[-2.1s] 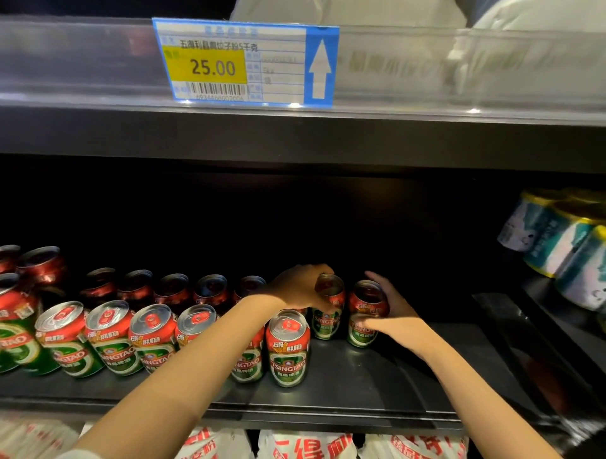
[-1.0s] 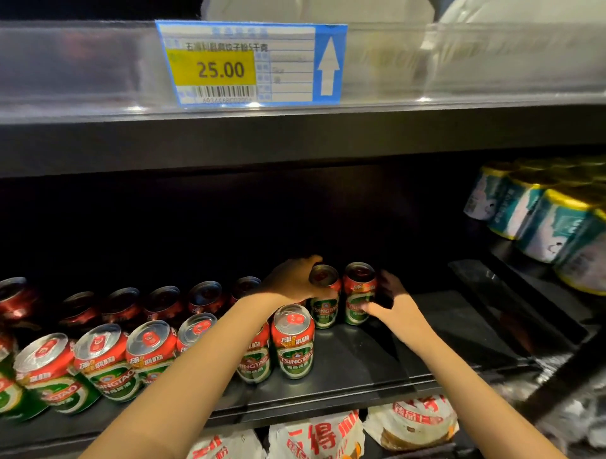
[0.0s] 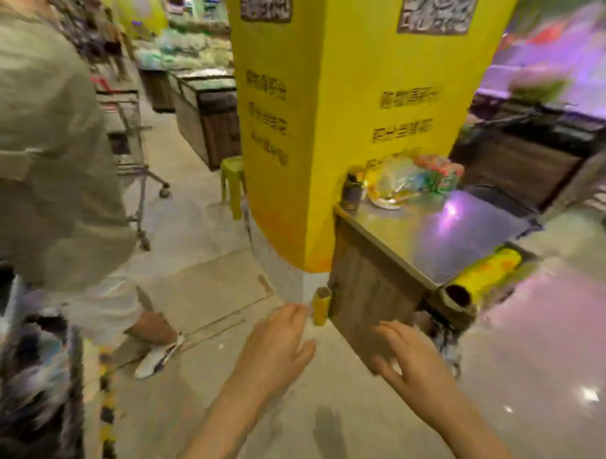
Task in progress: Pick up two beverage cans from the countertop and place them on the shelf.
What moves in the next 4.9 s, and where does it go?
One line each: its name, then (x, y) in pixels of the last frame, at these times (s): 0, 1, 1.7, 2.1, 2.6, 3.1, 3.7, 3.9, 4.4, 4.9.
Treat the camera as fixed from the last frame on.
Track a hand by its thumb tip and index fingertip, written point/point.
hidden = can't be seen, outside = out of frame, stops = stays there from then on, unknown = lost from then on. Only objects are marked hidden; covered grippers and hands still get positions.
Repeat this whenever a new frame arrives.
red and green Tsingtao can: hidden (441, 180) (441, 180) (441, 180) (441, 177) (440, 177) (487, 182) (522, 188) outside outside
red and green Tsingtao can: hidden (450, 177) (450, 177) (450, 177) (450, 175) (447, 177) (492, 170) (519, 166) (590, 241) (582, 359)
left hand: (320, 333)/(316, 301) (557, 246)/(547, 235) (536, 207)/(519, 201) (477, 190)/(463, 186) (460, 176)/(440, 175) (455, 174)/(444, 169) (504, 172)/(489, 168) (540, 174)/(530, 173) outside outside
right hand: (375, 361)/(372, 338) outside (572, 201)/(556, 197) (499, 191)/(491, 187) (460, 177)/(457, 166) (451, 179)/(449, 171) (510, 170)/(490, 159) (545, 164)/(524, 153) outside/(602, 230) outside/(603, 358)

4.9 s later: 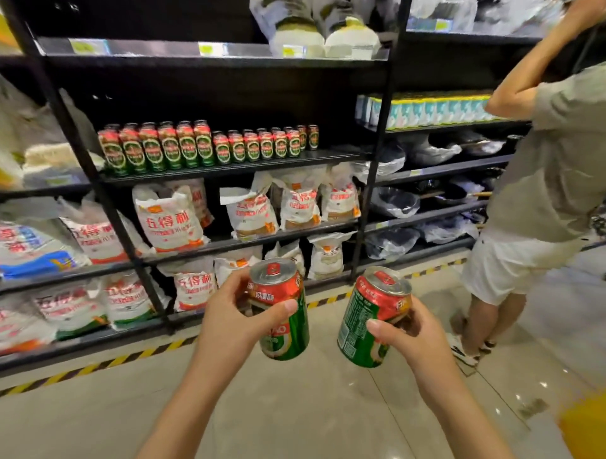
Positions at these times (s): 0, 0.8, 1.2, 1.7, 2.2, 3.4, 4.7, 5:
red and green Tsingtao can: (278, 309) (274, 173) (292, 147) (299, 136) (314, 137) (314, 142) (309, 138) (309, 138)
red and green Tsingtao can: (373, 316) (318, 165) (319, 144) (322, 134) (325, 135) (326, 132) (321, 132) (321, 132)
left hand: (296, 304)/(270, 266) (282, 167)/(271, 156) (298, 144)/(291, 136) (306, 133)/(297, 126) (321, 136)/(313, 128) (318, 139)/(314, 132) (314, 132)/(308, 134) (315, 131)/(308, 133)
right hand: (373, 336)/(368, 293) (315, 165)/(317, 161) (315, 147)/(320, 142) (318, 139)/(322, 133) (322, 141)/(324, 134) (324, 135)/(321, 129) (317, 134)/(319, 128) (317, 135)/(318, 130)

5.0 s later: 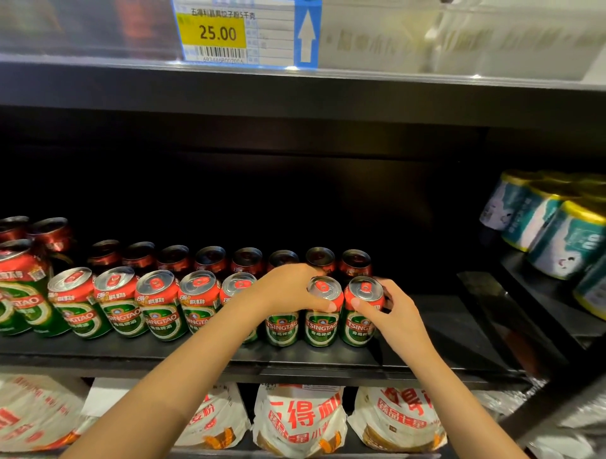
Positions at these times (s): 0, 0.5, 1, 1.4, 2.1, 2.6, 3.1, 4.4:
left hand: (341, 306)/(329, 286) (325, 315)/(335, 282) unknown
right hand: (351, 304)/(362, 281) (385, 384)/(420, 354) unknown

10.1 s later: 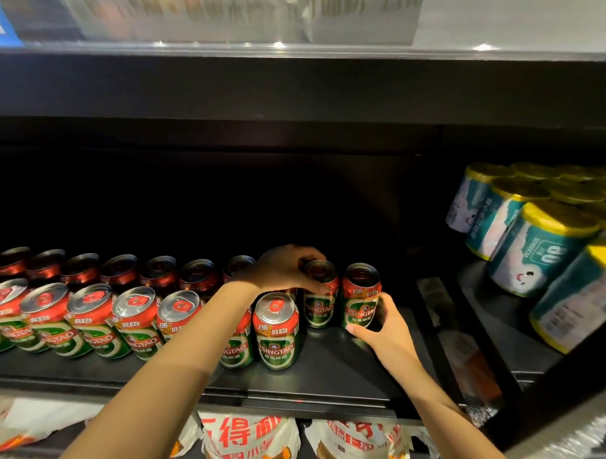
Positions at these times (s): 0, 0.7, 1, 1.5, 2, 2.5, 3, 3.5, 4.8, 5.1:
left hand: (325, 288)/(328, 261) (292, 263)/(292, 233) outside unknown
right hand: (345, 329)/(361, 297) (350, 275)/(360, 239) (101, 376)/(97, 329) unknown

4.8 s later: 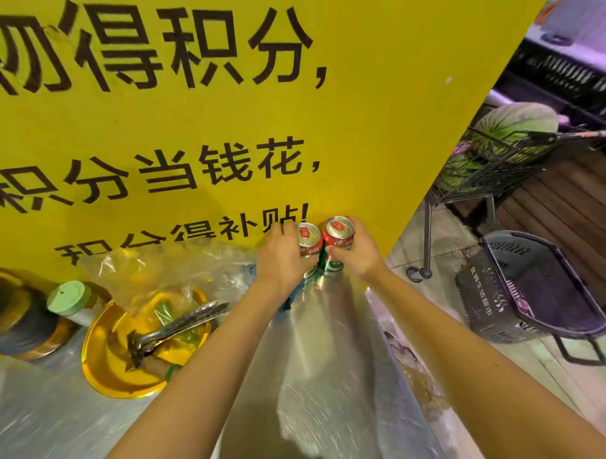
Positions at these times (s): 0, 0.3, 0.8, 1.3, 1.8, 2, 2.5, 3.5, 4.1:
red and green Tsingtao can: (308, 243) (312, 244) (320, 305) outside hidden hidden hidden hidden hidden
red and green Tsingtao can: (337, 241) (341, 247) (369, 318) outside hidden hidden hidden hidden hidden
left hand: (318, 254)/(293, 225) (321, 255)/(296, 226) (338, 314)/(318, 277) outside unknown
right hand: (320, 250)/(342, 222) (327, 254)/(339, 230) (357, 332)/(370, 292) outside unknown

